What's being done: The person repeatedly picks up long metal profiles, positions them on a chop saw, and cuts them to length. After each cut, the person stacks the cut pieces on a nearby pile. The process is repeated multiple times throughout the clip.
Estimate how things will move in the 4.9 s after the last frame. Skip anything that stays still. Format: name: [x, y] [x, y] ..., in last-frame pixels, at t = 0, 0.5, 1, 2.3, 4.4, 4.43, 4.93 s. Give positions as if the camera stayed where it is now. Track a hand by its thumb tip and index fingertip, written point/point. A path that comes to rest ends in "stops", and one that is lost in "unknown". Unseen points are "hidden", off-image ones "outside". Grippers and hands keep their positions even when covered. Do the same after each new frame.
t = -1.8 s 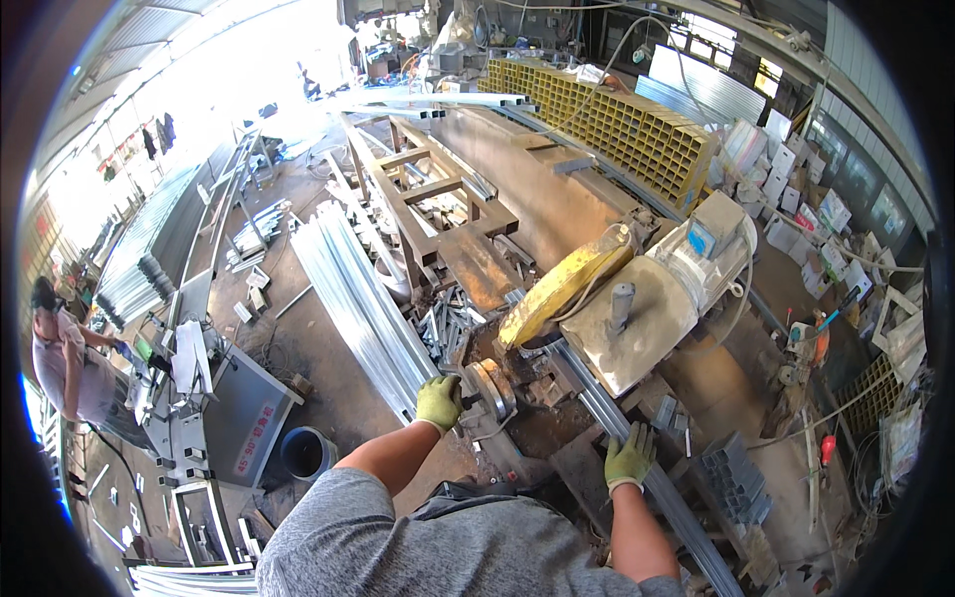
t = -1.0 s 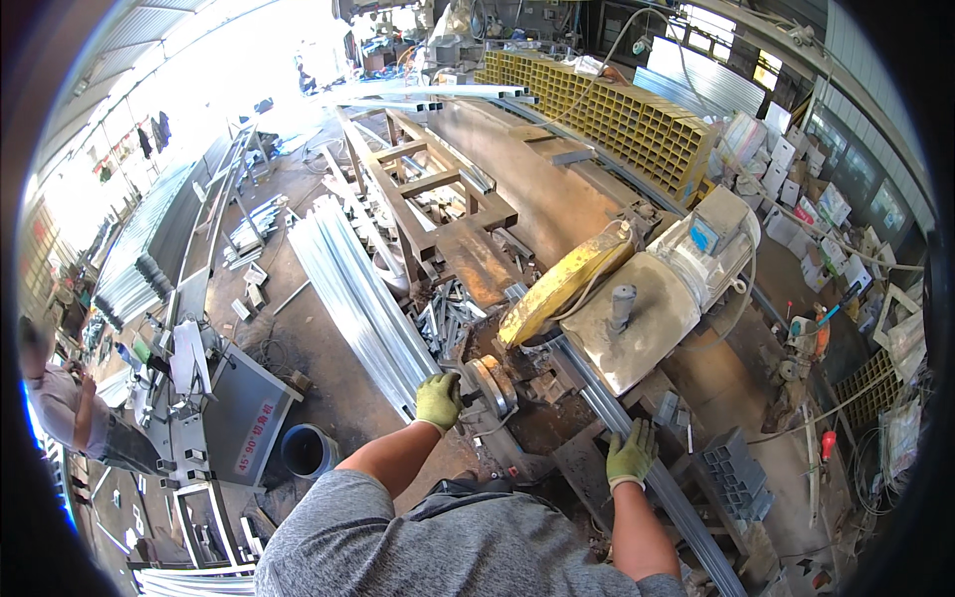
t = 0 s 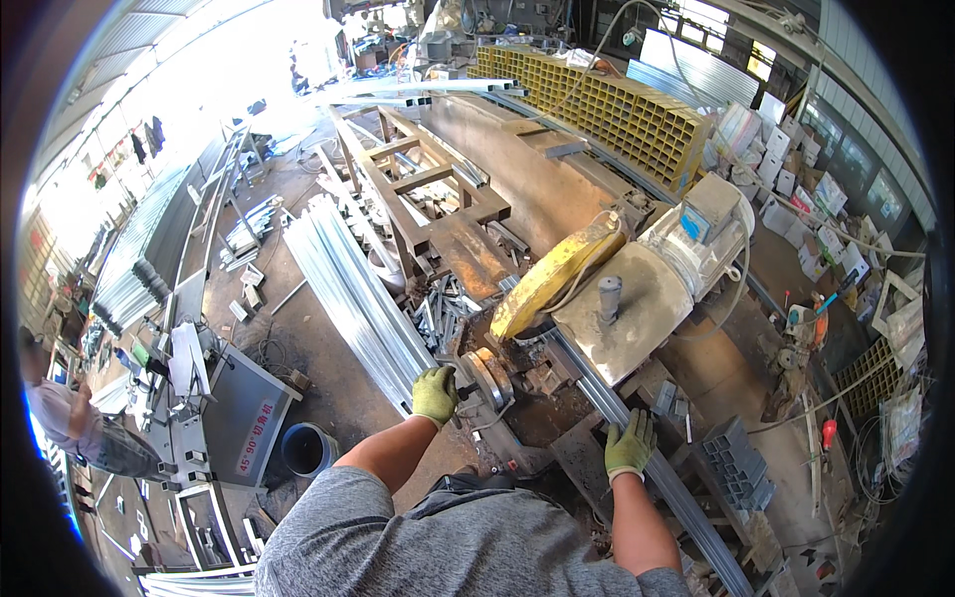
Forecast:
bundle of medium-length steel tubes: [645, 454] [651, 465] [650, 462] [641, 436] [641, 436] [641, 437] [639, 429]

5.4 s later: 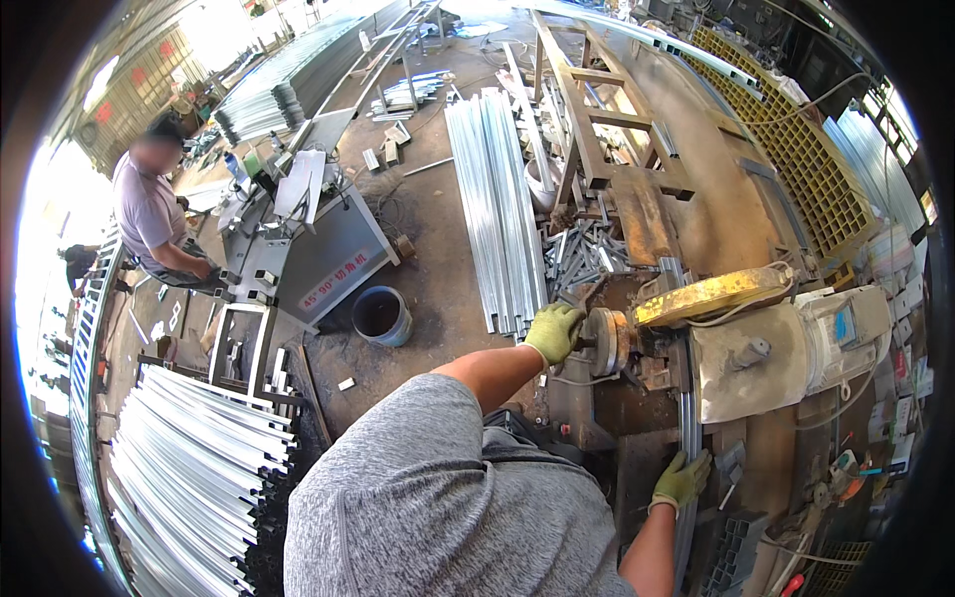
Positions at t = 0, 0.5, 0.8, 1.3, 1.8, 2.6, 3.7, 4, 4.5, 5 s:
bundle of medium-length steel tubes: [691, 467] [689, 475] [681, 505] [679, 517] [682, 510] [685, 495] [681, 505] [682, 500] [682, 495] [677, 491]
left hand: [579, 324]/[583, 314] [575, 325]/[580, 314] [571, 323]/[576, 314] [565, 319]/[570, 310] [568, 319]/[573, 313] [574, 324]/[579, 316] [571, 321]/[576, 314] [570, 323]/[576, 314] [579, 326]/[574, 306] [639, 268]/[662, 245]
right hand: [685, 451]/[709, 450] [682, 453]/[706, 451] [676, 453]/[702, 452] [674, 451]/[702, 450] [675, 452]/[703, 450] [680, 453]/[706, 451] [676, 452]/[704, 449] [676, 452]/[703, 450] [674, 460]/[702, 456] [668, 471]/[694, 470]

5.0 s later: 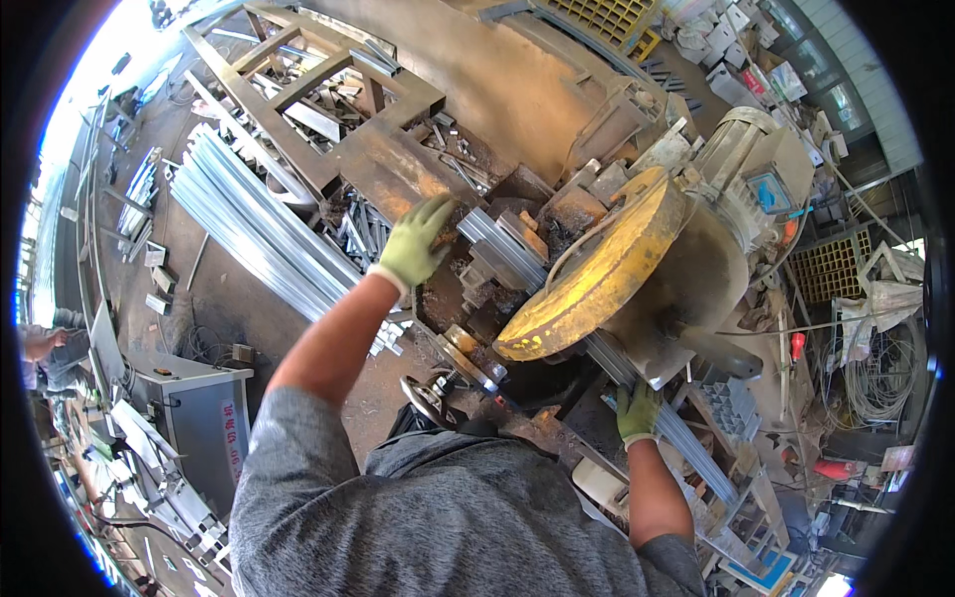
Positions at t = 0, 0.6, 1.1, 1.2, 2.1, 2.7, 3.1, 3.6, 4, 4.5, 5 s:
bundle of medium-length steel tubes: [642, 397] [642, 405] [644, 402] [644, 403] [661, 416] [662, 418] [707, 448] outside outside outside outside
bunch of short steel tube offcuts: [501, 249] [430, 181] [322, 242] [333, 230] hidden hidden hidden hidden hidden hidden hidden
left hand: [441, 246]/[448, 204] [384, 170]/[412, 142] [302, 267]/[294, 230] [315, 266]/[299, 223] [592, 381]/[617, 339] [612, 379]/[635, 364] [669, 425]/[692, 410] [645, 544]/[696, 531] [602, 493]/[640, 505] [537, 555]/[548, 568] outside/[404, 591]
right hand: [620, 388]/[643, 367] [620, 391]/[641, 375] [620, 392]/[640, 375] [620, 391]/[639, 375] [689, 442]/[692, 438] [711, 485]/[709, 469] [712, 510]/[709, 489] [688, 595]/[695, 581] outside outside outside

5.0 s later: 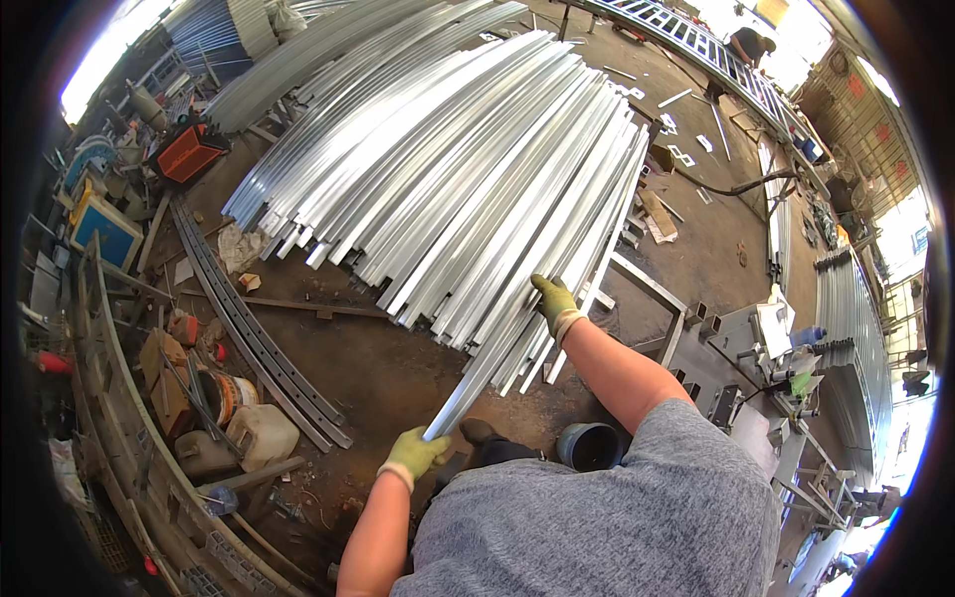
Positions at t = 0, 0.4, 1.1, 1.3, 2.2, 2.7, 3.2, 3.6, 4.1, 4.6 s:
bundle of medium-length steel tubes: [537, 287] [566, 276] hidden hidden hidden hidden hidden hidden hidden hidden
left hand: [447, 442]/[442, 443] [452, 395]/[434, 382] [444, 542]/[436, 541] [453, 548]/[445, 546] outside/[580, 596] outside unknown
right hand: [533, 275]/[540, 277] [539, 294]/[559, 278] [565, 272]/[568, 273] [499, 282]/[503, 275] [270, 593]/[251, 584] [335, 594]/[322, 589] [375, 563]/[367, 550] [385, 586]/[375, 575] outside/[372, 596] outside

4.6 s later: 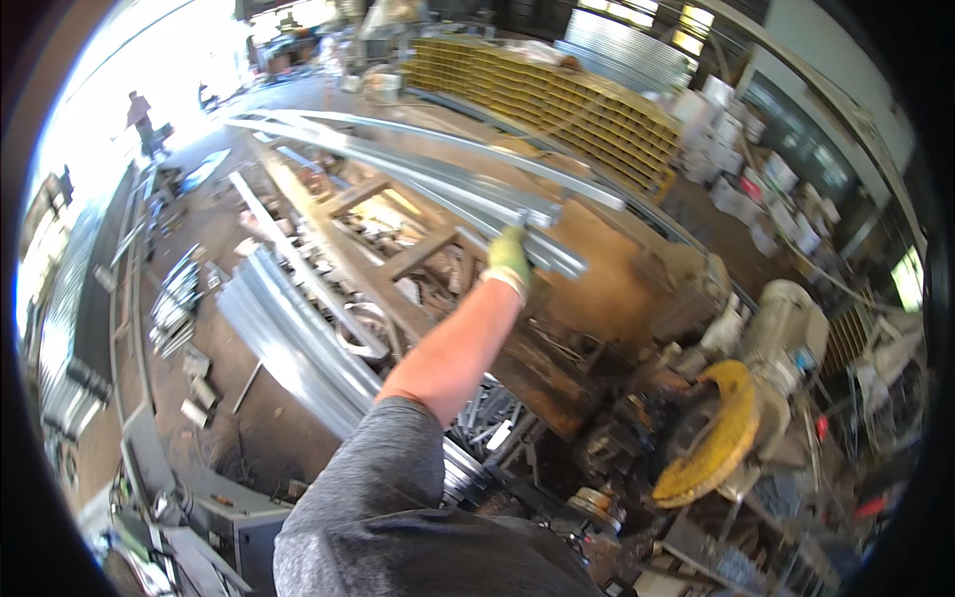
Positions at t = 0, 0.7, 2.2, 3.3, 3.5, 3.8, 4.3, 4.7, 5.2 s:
bundle of long steel tubes: [403, 176] [366, 240] [462, 269] [540, 320] [532, 321] [477, 289] [515, 320] [528, 333] [530, 343]
left hand: [519, 220]/[525, 222] [592, 403]/[594, 397] [517, 363]/[538, 347] [527, 364]/[540, 332] [522, 368]/[533, 337] [540, 382]/[556, 353] [542, 386]/[555, 355] [585, 423]/[601, 389] [522, 370]/[538, 340]
right hand: [644, 542]/[655, 534] [651, 487]/[671, 464] [622, 419]/[633, 398] [598, 417]/[614, 397] [581, 420]/[600, 404] [579, 466]/[594, 444] [569, 508]/[578, 490] [566, 510]/[573, 492] [580, 535]/[592, 519]

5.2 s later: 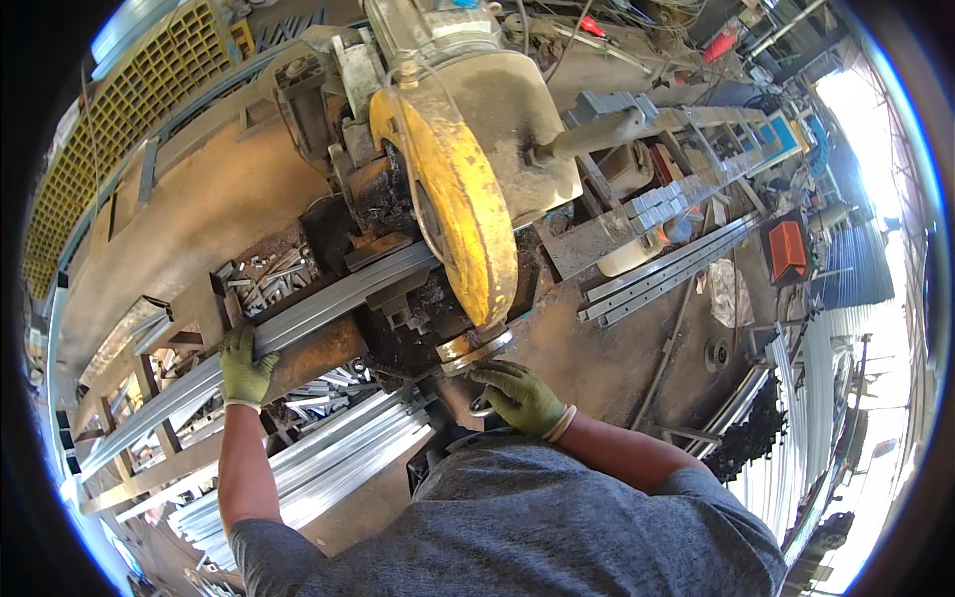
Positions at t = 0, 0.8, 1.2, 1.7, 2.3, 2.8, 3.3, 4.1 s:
bundle of long steel tubes: [239, 355] [339, 311] [434, 254] [456, 243] [536, 204] [598, 173] [624, 167] [618, 169]
left hand: [279, 353]/[252, 323] [400, 411]/[388, 393] [545, 251]/[534, 221] [532, 227]/[519, 194] [588, 209]/[583, 179] [632, 191]/[622, 169] [666, 174]/[659, 151] [648, 183]/[634, 157]
right hand: [487, 394]/[474, 374] [583, 355]/[574, 338] [643, 325]/[637, 314] [687, 293]/[685, 286] [689, 153]/[686, 153] [701, 162]/[697, 157] stops

